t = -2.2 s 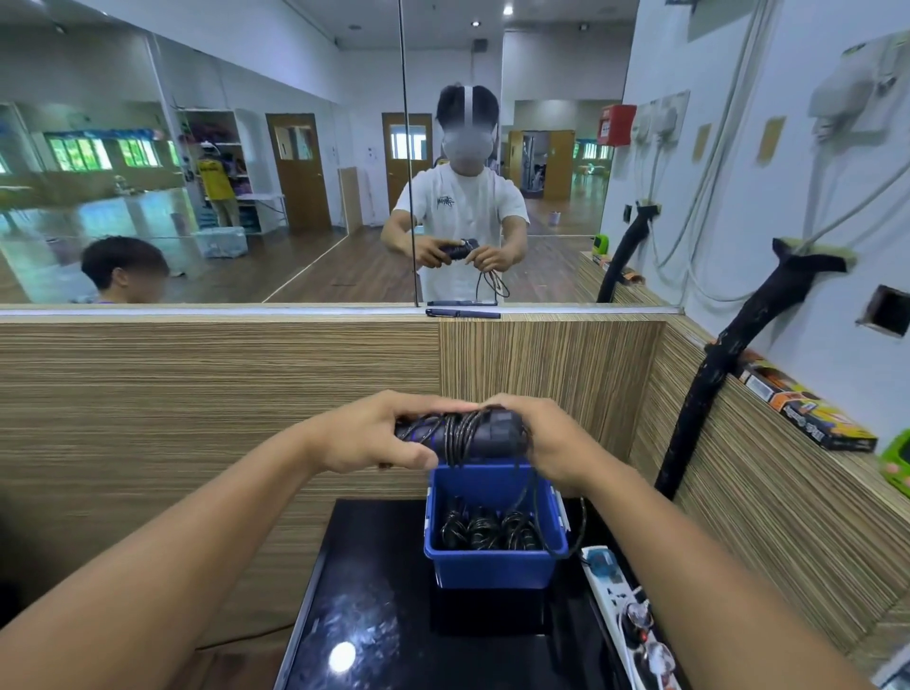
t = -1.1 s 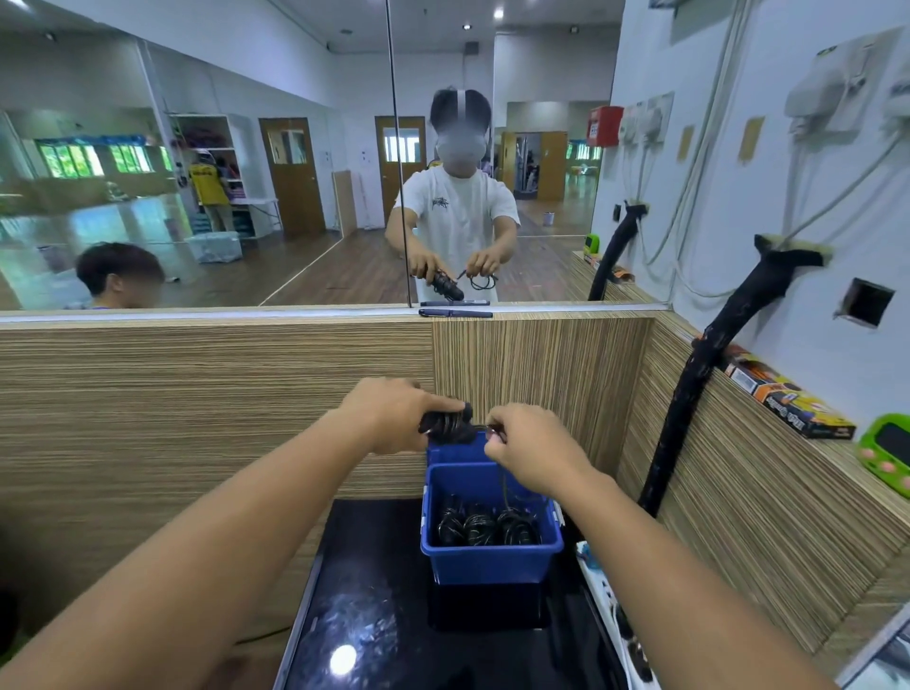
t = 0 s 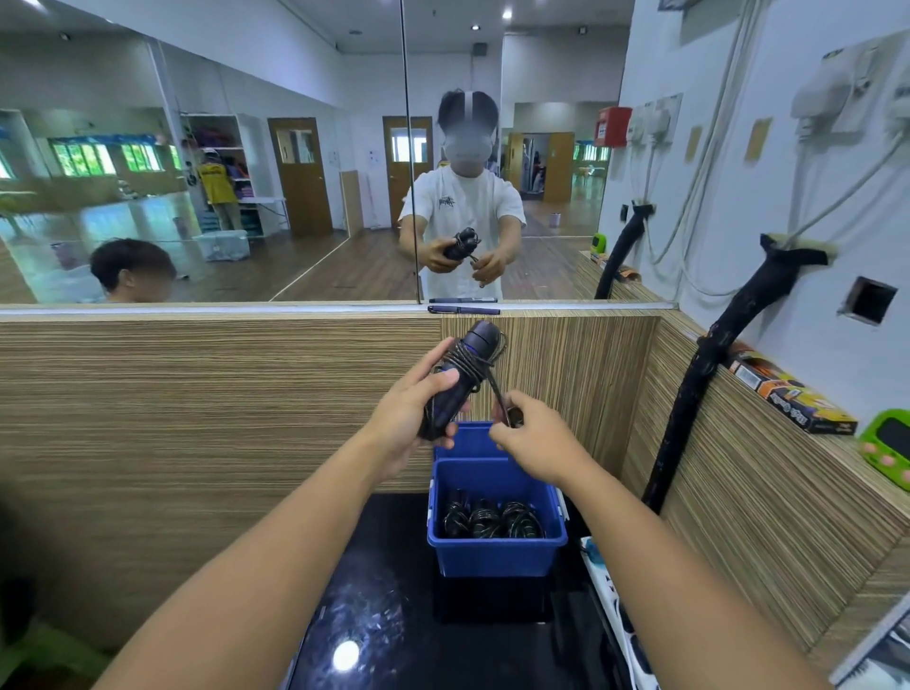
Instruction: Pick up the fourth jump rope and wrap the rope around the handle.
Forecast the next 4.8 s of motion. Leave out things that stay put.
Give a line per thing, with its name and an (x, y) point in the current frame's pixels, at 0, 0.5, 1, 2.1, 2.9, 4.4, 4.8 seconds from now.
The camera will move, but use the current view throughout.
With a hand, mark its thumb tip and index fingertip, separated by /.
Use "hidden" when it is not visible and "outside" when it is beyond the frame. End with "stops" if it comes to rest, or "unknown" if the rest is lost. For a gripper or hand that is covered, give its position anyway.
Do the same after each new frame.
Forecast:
black jump rope with blue-accented handles: (461, 377) (454, 356) (441, 372) (416, 391) (428, 374) (447, 322) (427, 389)
left hand: (457, 374)/(454, 337) (455, 368)/(442, 327) (437, 385)/(442, 342) (407, 406)/(424, 366) (420, 369)/(446, 357) (441, 346)/(447, 286) (415, 412)/(441, 367)
right hand: (493, 425)/(494, 424) (469, 419)/(485, 419) (505, 398)/(500, 410) (527, 448)/(528, 450) (475, 392)/(449, 379) (457, 394)/(456, 422) (457, 402)/(463, 414)

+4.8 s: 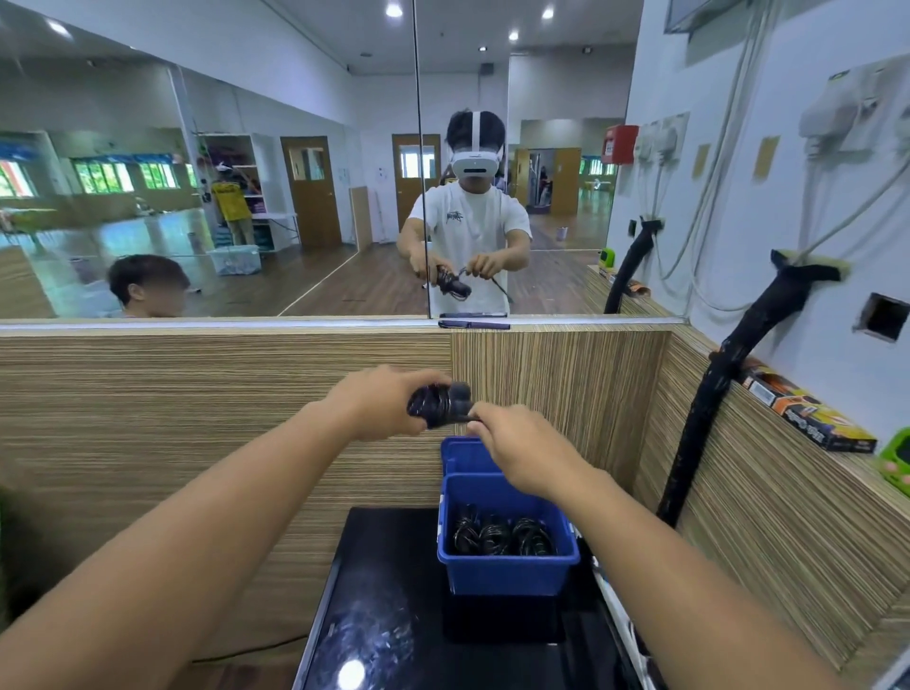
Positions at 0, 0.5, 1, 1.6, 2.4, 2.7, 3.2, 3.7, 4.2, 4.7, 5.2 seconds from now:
black jump rope with blue-accented handles: (439, 404) (476, 436) (458, 335) (477, 480) (458, 399) (432, 401) (434, 397) (449, 399) (452, 396) (469, 421) (476, 441)
left hand: (427, 427)/(453, 382) (435, 459)/(455, 407) (455, 354)/(443, 303) (451, 501)/(488, 446) (459, 398)/(457, 408) (437, 398)/(441, 410) (434, 395)/(447, 403) (463, 413)/(455, 397) (461, 409)/(447, 398) (475, 437)/(457, 422) (480, 454)/(475, 444)
right hand: (470, 417)/(476, 429) (487, 401)/(489, 413) (461, 450)/(460, 480) (482, 410)/(487, 418) (481, 439)/(483, 454) (467, 446)/(475, 475) (499, 441)/(480, 448) (526, 444)/(500, 430) (507, 449)/(495, 430) (497, 422)/(500, 404) (487, 415)/(491, 419)

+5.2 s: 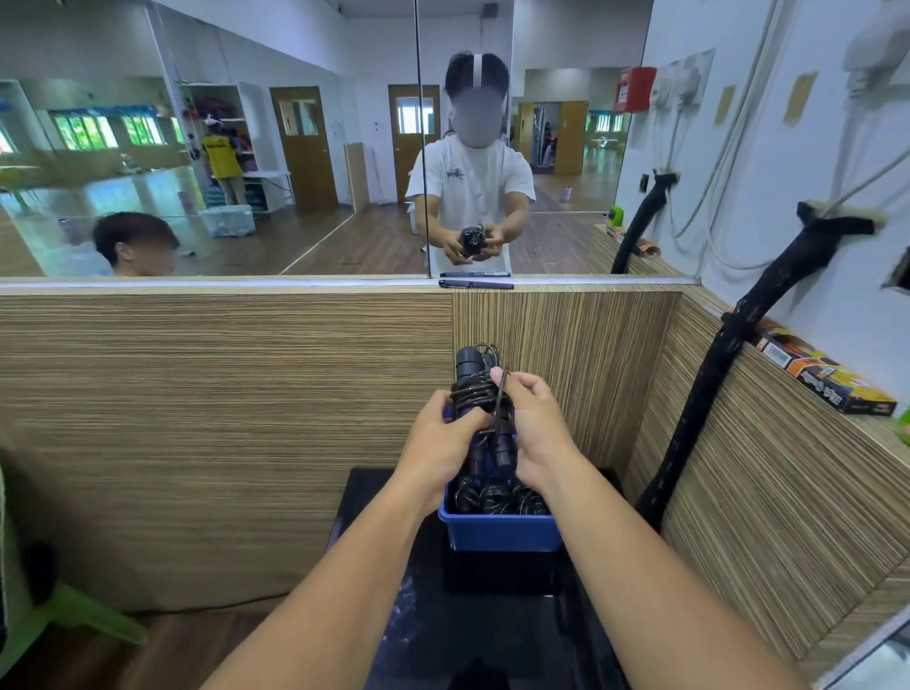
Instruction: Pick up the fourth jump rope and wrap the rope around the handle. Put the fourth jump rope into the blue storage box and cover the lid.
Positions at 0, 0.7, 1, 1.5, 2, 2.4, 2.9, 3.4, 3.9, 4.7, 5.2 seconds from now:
black jump rope with blue-accented handles: (479, 403) (459, 419) (472, 430) (481, 455) (503, 466) (504, 485) (507, 490) stops
left hand: (483, 416)/(478, 405) (463, 404)/(461, 413) (454, 406)/(467, 422) (469, 436)/(472, 450) (449, 461)/(442, 457) (446, 469)/(443, 460) (446, 466)/(443, 457) (446, 468)/(445, 459) (448, 469)/(445, 458) (452, 412)/(446, 417) (451, 401)/(448, 415)
right hand: (491, 375)/(494, 381) (475, 394)/(464, 402) (499, 408)/(486, 424) (477, 439)/(493, 422) (511, 448)/(517, 444) (507, 461)/(516, 466) (525, 467)/(527, 483) (501, 476)/(529, 469) (514, 465)/(523, 462) (561, 419)/(557, 417) (562, 416)/(561, 422)

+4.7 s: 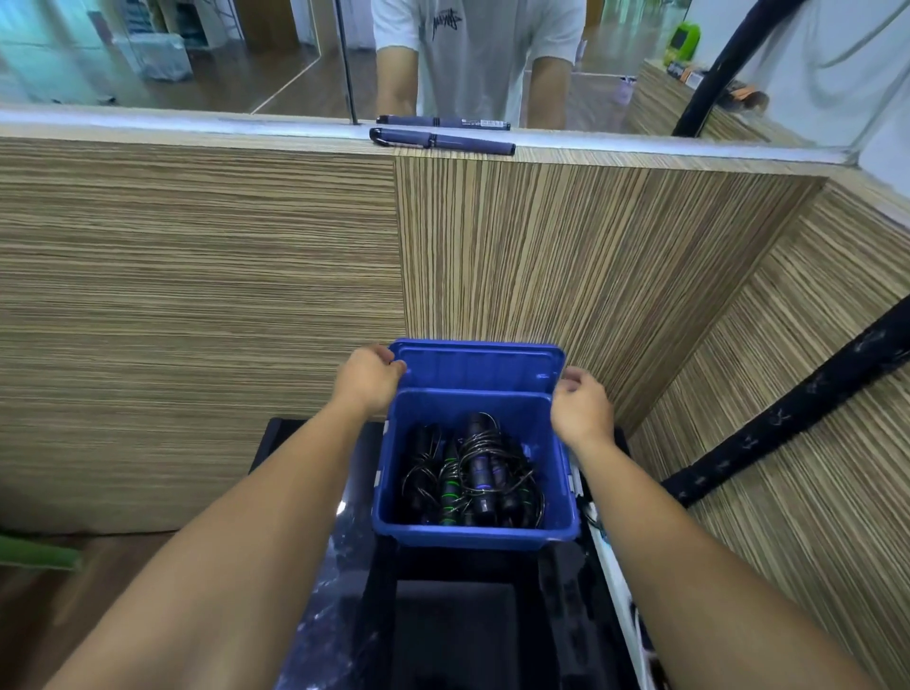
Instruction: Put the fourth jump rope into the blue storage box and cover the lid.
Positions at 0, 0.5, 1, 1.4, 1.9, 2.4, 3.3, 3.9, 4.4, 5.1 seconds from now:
blue box lid with black handle: (476, 367) (480, 362) (488, 359) (495, 387) (487, 440) (481, 460) stops
left hand: (401, 362)/(394, 366) (401, 342)/(397, 362) (387, 318)/(399, 343) (391, 365)/(387, 367) (388, 455)/(382, 431) (381, 484)/(380, 464) (379, 463)/(383, 461) (391, 454)/(363, 457) (386, 453)/(382, 454) (382, 449)/(381, 468)
right hand: (568, 382)/(561, 374) (569, 372)/(564, 377) (598, 345)/(568, 366) (597, 375)/(600, 385) (582, 458)/(592, 442) (573, 477)/(577, 458) (570, 470)/(566, 474) (560, 467)/(576, 461) (567, 466)/(576, 465) (573, 467)/(567, 472)

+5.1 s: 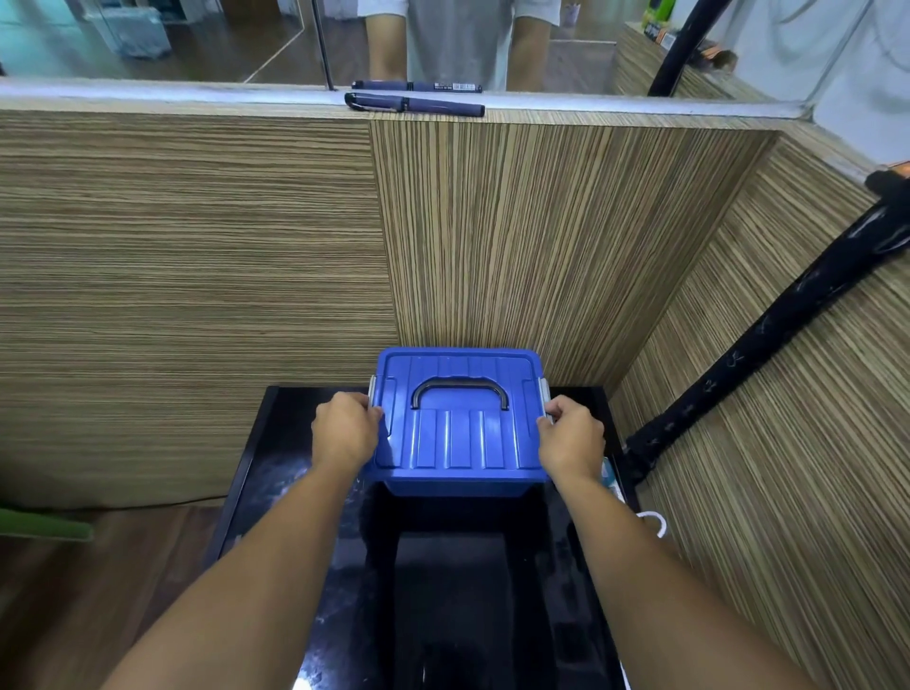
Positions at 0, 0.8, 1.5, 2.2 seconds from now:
left hand: (372, 405)/(372, 422) (373, 405)/(372, 405) (388, 408)/(366, 410) (376, 396)/(370, 397)

